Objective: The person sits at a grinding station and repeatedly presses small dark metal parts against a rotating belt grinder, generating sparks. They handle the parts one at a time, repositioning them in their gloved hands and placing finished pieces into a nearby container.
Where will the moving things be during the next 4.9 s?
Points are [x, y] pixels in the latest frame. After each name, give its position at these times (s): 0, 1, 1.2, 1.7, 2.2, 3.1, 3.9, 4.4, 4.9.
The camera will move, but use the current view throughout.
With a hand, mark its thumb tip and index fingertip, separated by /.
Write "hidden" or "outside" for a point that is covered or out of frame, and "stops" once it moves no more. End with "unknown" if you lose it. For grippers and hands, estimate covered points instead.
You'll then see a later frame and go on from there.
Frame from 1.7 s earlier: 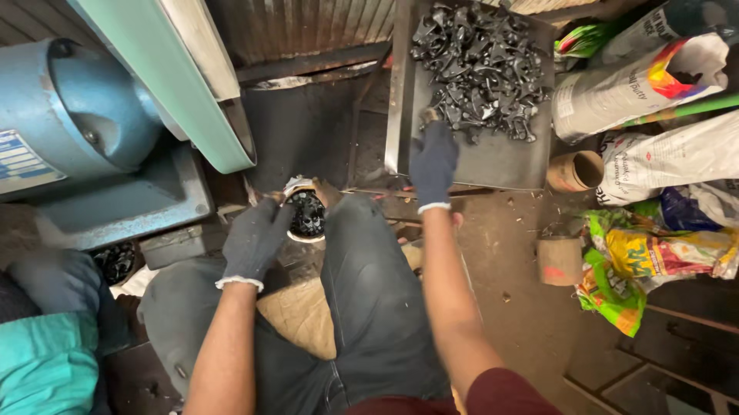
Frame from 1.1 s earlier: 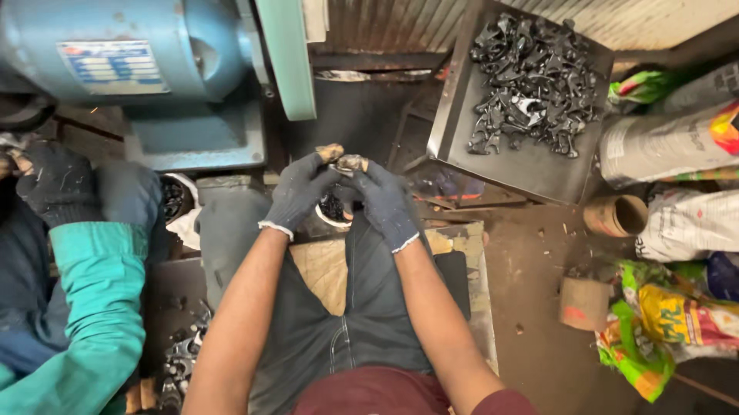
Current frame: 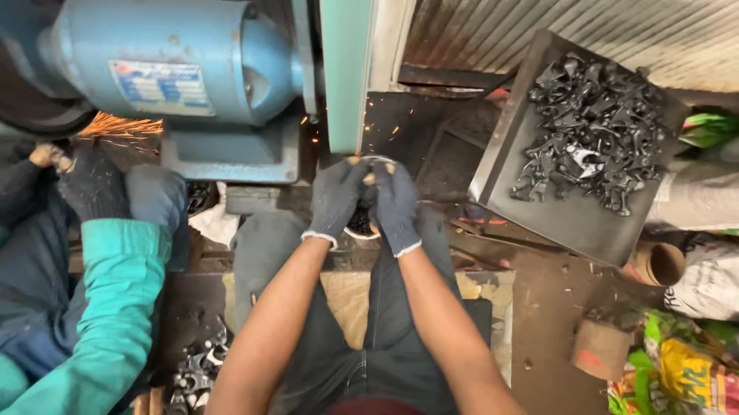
small dark metal fork part: [372, 160] [366, 182] [353, 173] [351, 166] [354, 176] [346, 169] [358, 166] [371, 161] [358, 200]
left hand: [361, 167]/[359, 167] [362, 186]/[348, 191] [349, 174]/[345, 174] [348, 164]/[344, 176] [345, 183]/[340, 181] [334, 171]/[335, 182] [350, 172]/[342, 180] [362, 164]/[356, 169] [351, 195]/[358, 195]
right hand: [380, 170]/[376, 163] [370, 190]/[369, 184] [363, 178]/[365, 177] [361, 175]/[358, 179] [361, 176]/[354, 177] [354, 178]/[349, 174] [368, 167]/[362, 171] [379, 165]/[373, 162] [355, 216]/[353, 182]

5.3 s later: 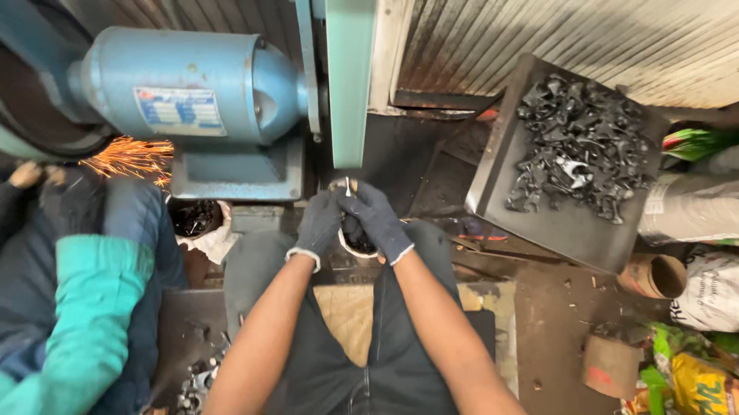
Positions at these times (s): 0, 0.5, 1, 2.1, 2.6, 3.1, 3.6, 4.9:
small dark metal fork part: hidden hidden hidden hidden hidden hidden [487, 191] [336, 183]
left hand: [340, 186]/[341, 199] [348, 198]/[343, 202] [342, 179]/[335, 187] [356, 196]/[352, 201] [360, 194]/[360, 184] [383, 235]/[371, 233] [385, 237]/[378, 232] [335, 178]/[325, 189]
right hand: [343, 199]/[336, 188] [357, 207]/[352, 183] [345, 195]/[341, 174] [370, 192]/[378, 170] [373, 170]/[376, 154] [520, 150]/[545, 145] [472, 187]/[495, 176] [342, 181]/[339, 180]

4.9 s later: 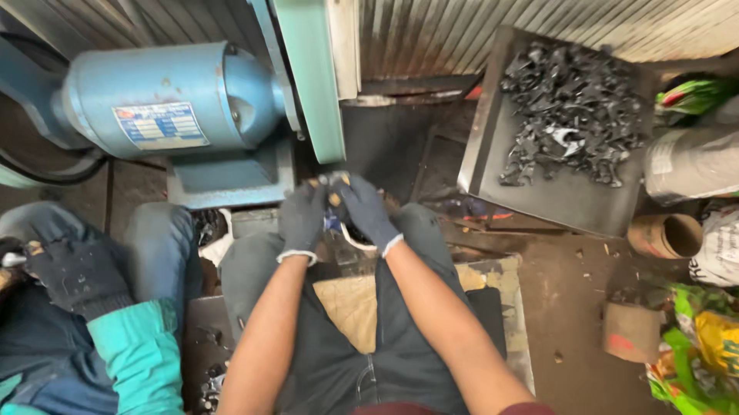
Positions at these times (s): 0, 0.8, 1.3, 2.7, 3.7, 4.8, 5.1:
small dark metal fork part: [328, 182] [350, 179] [366, 172] [348, 186] [348, 168] [349, 190] [339, 177]
left hand: [326, 177]/[318, 190] [337, 184]/[334, 182] [356, 179]/[347, 185] [338, 195]/[333, 194] [343, 176]/[339, 187] [344, 195]/[353, 200] [331, 181]/[336, 194]
right hand: [333, 179]/[330, 179] [354, 188]/[352, 182] [371, 179]/[368, 169] [354, 185]/[348, 184] [358, 171]/[353, 171] [347, 212]/[340, 184] [334, 182]/[327, 179]

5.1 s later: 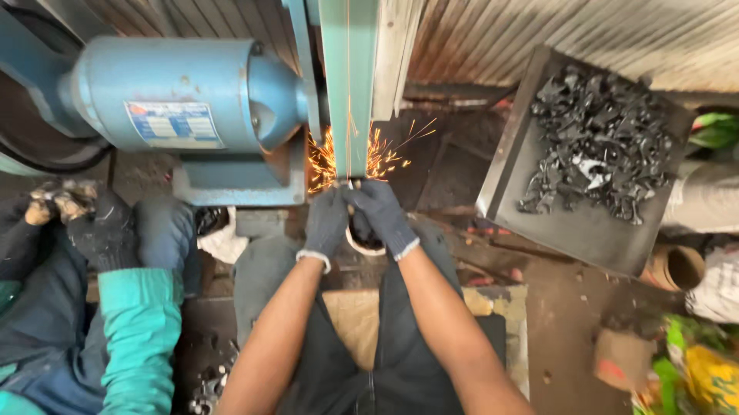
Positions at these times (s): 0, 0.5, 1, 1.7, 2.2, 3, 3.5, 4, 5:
small dark metal fork part: [351, 184] [359, 197] [358, 196] [362, 189] [370, 169] hidden hidden hidden hidden
small dark metal fork part: hidden hidden hidden hidden hidden hidden [501, 198] [381, 230] [365, 181]
left hand: [343, 188]/[346, 201] [349, 199]/[344, 204] [350, 193]/[346, 202] [349, 189]/[346, 197] [368, 188]/[373, 190] [390, 248]/[379, 244] [383, 241]/[382, 240] [376, 241]/[373, 214] [361, 185]/[358, 189]
right hand: [346, 190]/[339, 186] [356, 212]/[353, 185] [353, 218]/[349, 188] [355, 203]/[352, 183] [376, 165]/[378, 151] [528, 179]/[547, 169] [479, 206]/[510, 191] [383, 234]/[388, 222] [377, 184]/[372, 181]

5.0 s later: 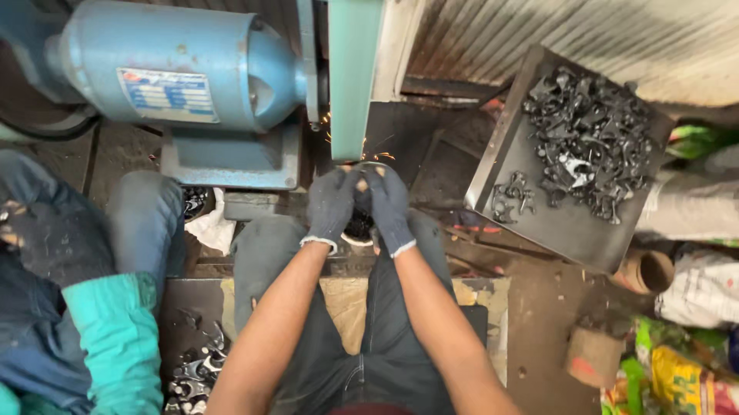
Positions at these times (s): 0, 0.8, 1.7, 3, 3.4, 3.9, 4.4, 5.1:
small dark metal fork part: [360, 168] [376, 167] [350, 173] [348, 167] [356, 163] [359, 188] [357, 185] [356, 183]
left hand: [357, 172]/[352, 177] [366, 174]/[358, 181] [347, 174]/[343, 184] [344, 173]/[337, 180] [356, 169]/[352, 179] [356, 188]/[347, 189] [352, 189]/[354, 201] [344, 189]/[342, 189]
right hand: [372, 172]/[367, 169] [381, 173]/[376, 164] [357, 180]/[354, 179] [357, 171]/[355, 172] [366, 162]/[363, 159] [358, 203]/[364, 173] [352, 207]/[346, 179] [353, 201]/[349, 177]

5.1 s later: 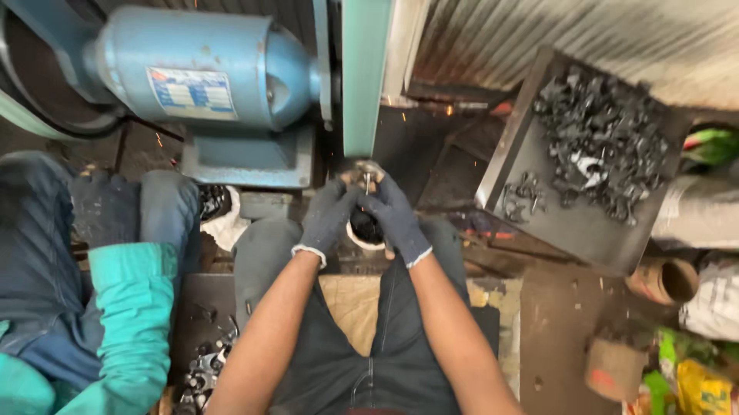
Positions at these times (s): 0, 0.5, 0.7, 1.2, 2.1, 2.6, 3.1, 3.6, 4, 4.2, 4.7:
small dark metal fork part: [367, 181] [359, 170] [368, 190] [363, 168] [373, 166] hidden hidden hidden hidden hidden hidden
small dark metal fork part: hidden hidden hidden hidden hidden hidden [393, 204] [373, 186] [351, 184] [337, 172] [389, 184]
left hand: [355, 187]/[353, 188] [352, 168]/[346, 174] [361, 187]/[356, 198] [353, 174]/[358, 177] [373, 187]/[379, 182] [391, 226]/[384, 222] [381, 215]/[381, 198] [365, 199]/[359, 179] [349, 185]/[339, 189] [336, 173]/[329, 185] [373, 185]/[370, 194]
right hand: [363, 199]/[360, 176] [355, 186]/[353, 164] [362, 208]/[357, 178] [357, 179]/[353, 167] [383, 158]/[385, 143] [530, 164]/[556, 150] [380, 216]/[405, 195] [378, 190]/[372, 182] [363, 182]/[360, 184] [351, 175]/[350, 179] [390, 193]/[388, 184]

